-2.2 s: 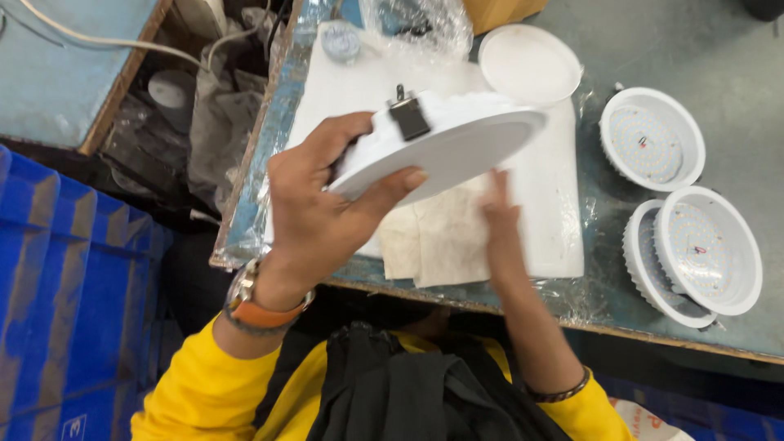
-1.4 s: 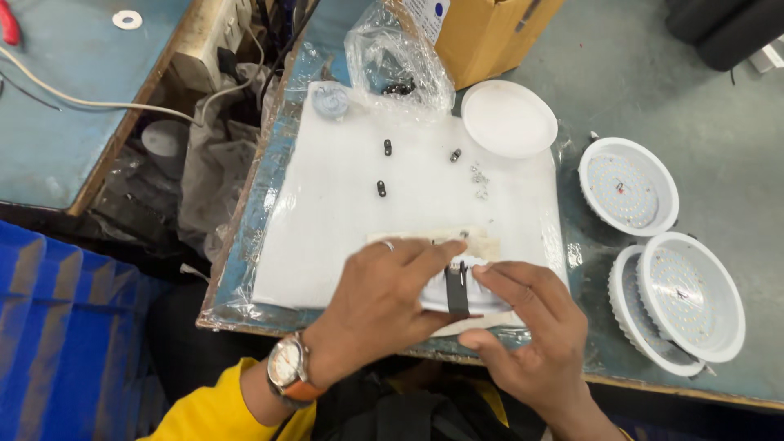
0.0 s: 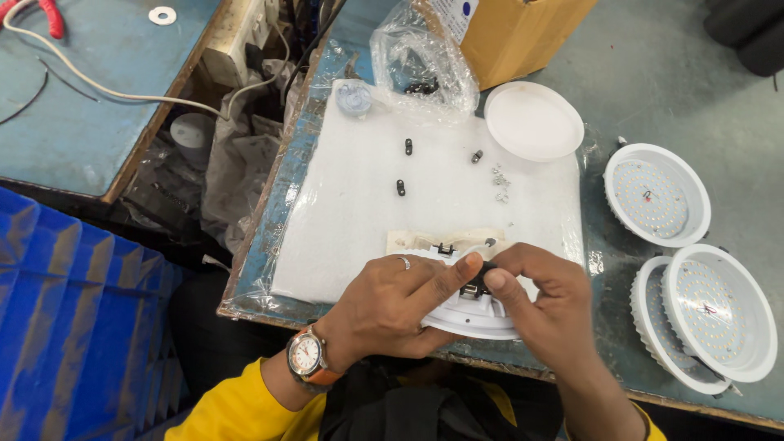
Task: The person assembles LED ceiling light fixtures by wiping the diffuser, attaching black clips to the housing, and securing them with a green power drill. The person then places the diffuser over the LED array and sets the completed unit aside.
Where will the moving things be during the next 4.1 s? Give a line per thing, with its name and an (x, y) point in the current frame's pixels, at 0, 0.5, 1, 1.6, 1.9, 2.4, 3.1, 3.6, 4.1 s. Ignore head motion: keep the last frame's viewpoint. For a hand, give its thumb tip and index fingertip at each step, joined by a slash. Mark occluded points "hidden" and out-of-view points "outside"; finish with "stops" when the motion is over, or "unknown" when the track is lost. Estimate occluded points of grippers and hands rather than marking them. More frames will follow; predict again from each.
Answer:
white round LED light fixture: (466, 300) (471, 300) (465, 298) (462, 296) (463, 295) (463, 298) (465, 290) (488, 282) (493, 286)
left hand: (467, 333)/(477, 249) (472, 330)/(485, 241) (464, 328)/(484, 253) (470, 325)/(485, 248) (467, 325)/(485, 247) (457, 323)/(487, 253) (456, 319)/(472, 252) (495, 314)/(519, 238) (499, 313)/(542, 241)
right hand: (492, 276)/(488, 275) (501, 299)/(494, 277) (469, 333)/(490, 278) (472, 319)/(486, 274) (466, 326)/(487, 275) (464, 330)/(487, 278) (525, 275)/(517, 250) (519, 221)/(521, 218) (539, 300)/(534, 292)

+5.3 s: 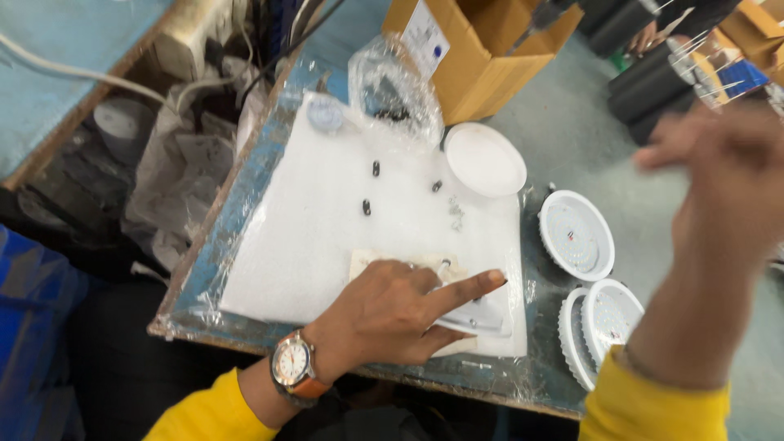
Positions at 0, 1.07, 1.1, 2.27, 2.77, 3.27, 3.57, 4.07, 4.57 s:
white round LED light fixture: (447, 306) (446, 311) (445, 311) (444, 303) (428, 311) (441, 317) (417, 330) (401, 338) (410, 328)
green power screwdriver: (543, 17) (699, 375) (695, 374) (639, 339) (699, 222) (620, 30) stops
left hand: (466, 343)/(496, 270) (464, 344)/(489, 271) (464, 345)/(490, 272) (477, 340)/(508, 265) (422, 338)/(430, 263) (431, 342)/(410, 263) (420, 366)/(430, 299) (403, 351)/(438, 295) (435, 370)/(450, 286)
right hand: (692, 145)/(698, 115) outside outside outside (733, 255)/(715, 200) (458, 327)/(486, 296) (438, 386)/(451, 326) (452, 294)/(433, 320) (453, 190)/(447, 168)

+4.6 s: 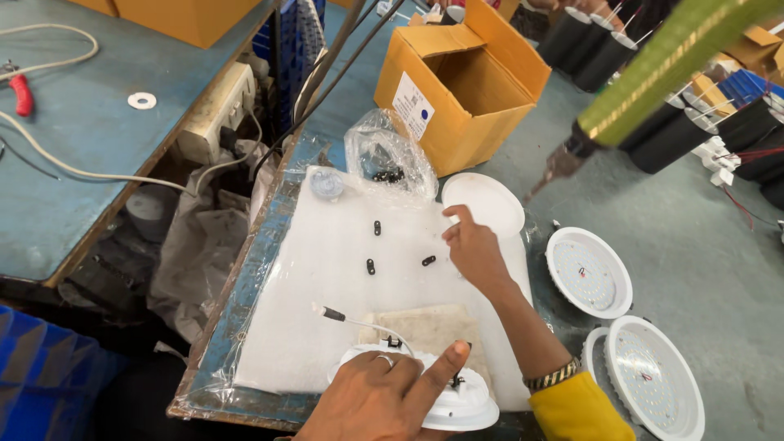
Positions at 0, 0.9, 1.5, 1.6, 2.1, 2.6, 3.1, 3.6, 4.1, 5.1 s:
green power screwdriver: (662, 71) hidden hidden hidden (623, 102) (681, 396) (659, 417) (645, 421) (651, 414) (704, 392)
left hand: (450, 433)/(455, 341) (430, 421)/(450, 336) (438, 427)/(459, 337) (437, 426)/(459, 338) (438, 426)/(455, 340) (440, 423)/(458, 339) (441, 435)/(461, 343) (446, 434)/(464, 345) (451, 433)/(466, 343) (461, 425)/(474, 340)
right hand: (455, 237)/(446, 217) (478, 402)/(472, 395) (462, 400)/(451, 392) (470, 399)/(461, 385) (617, 112)/(622, 112) (783, 430)/outside (781, 419)/outside (739, 429)/outside outside (775, 388)/outside

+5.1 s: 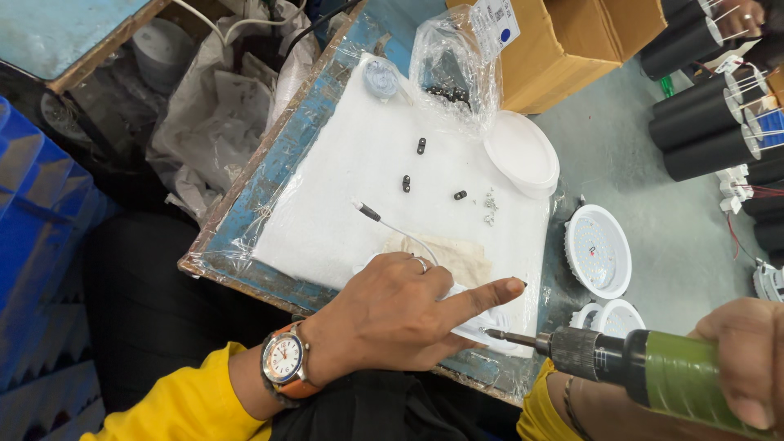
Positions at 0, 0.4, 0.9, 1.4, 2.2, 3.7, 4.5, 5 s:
white round LED light fixture: (451, 309) (450, 310) (440, 303) (394, 345) (438, 297) (431, 281) stops
green power screwdriver: (692, 377) (695, 375) (665, 388) (647, 309) hidden (654, 127) stops
left hand: (472, 351)/(518, 279) (471, 345)/(520, 276) (481, 347)/(522, 275) (387, 367)/(420, 348) (420, 390)/(448, 393) (416, 356)/(432, 277) (416, 363)/(427, 282) (418, 366)/(427, 283)
right hand: (755, 389)/(758, 406) (755, 379)/(766, 398) outside/(769, 414) (719, 305)/(689, 310) (465, 249)/(452, 216) (453, 287)/(451, 280) (457, 289)/(451, 280) (449, 290)/(448, 283)

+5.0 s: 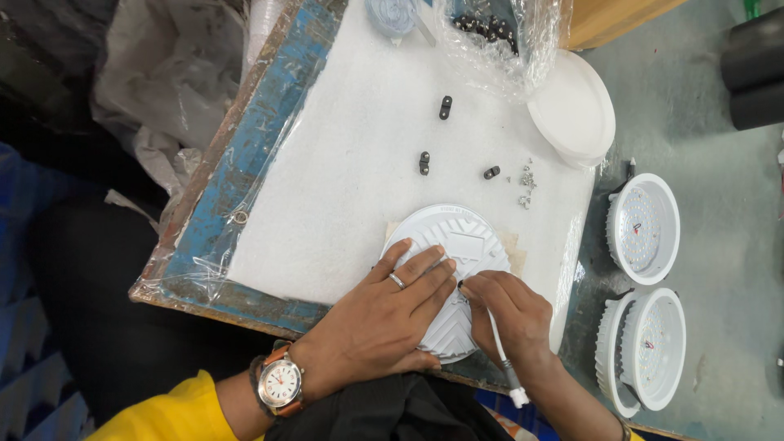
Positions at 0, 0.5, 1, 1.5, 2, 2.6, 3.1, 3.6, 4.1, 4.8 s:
small black two-hole clip: (424, 163) (424, 163) (424, 163) (419, 160) (473, 282) (453, 293) stops
left hand: (434, 374)/(446, 282) (430, 355)/(450, 275) (424, 347)/(447, 308) (429, 347)/(446, 309) (434, 358)/(450, 315) (430, 356)/(446, 313) (444, 300)/(444, 291) (440, 294)/(434, 294) (440, 292)/(436, 292) (443, 298)/(440, 298)
right hand: (471, 286)/(470, 281) (455, 332)/(465, 325) (446, 347)/(434, 336) (420, 158)/(404, 145) (478, 277)/(474, 263) (461, 293)/(459, 288) (459, 293)/(460, 285) outside outside outside/(641, 314)

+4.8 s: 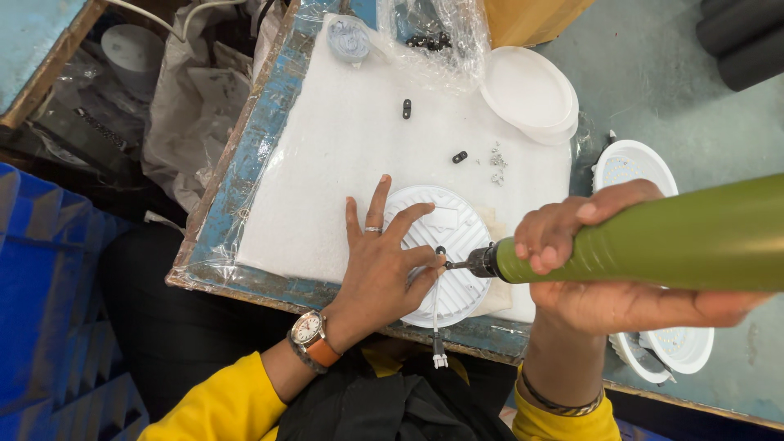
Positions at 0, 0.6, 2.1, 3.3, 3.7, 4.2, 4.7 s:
green power screwdriver: (662, 239) (664, 254) (627, 281) (592, 265) (644, 269) (647, 263) (606, 280)
left hand: (435, 273)/(432, 274) (435, 272)/(430, 276) (442, 280)/(436, 281) (465, 302)/(449, 259) (461, 298)/(448, 245) (464, 296)/(448, 246) (470, 307)/(454, 253)
right hand: outside/(590, 236) (768, 351)/(593, 246) outside/(623, 270) (736, 341)/(619, 269) outside/(641, 267) outside/(636, 262) (783, 372)/(628, 276)

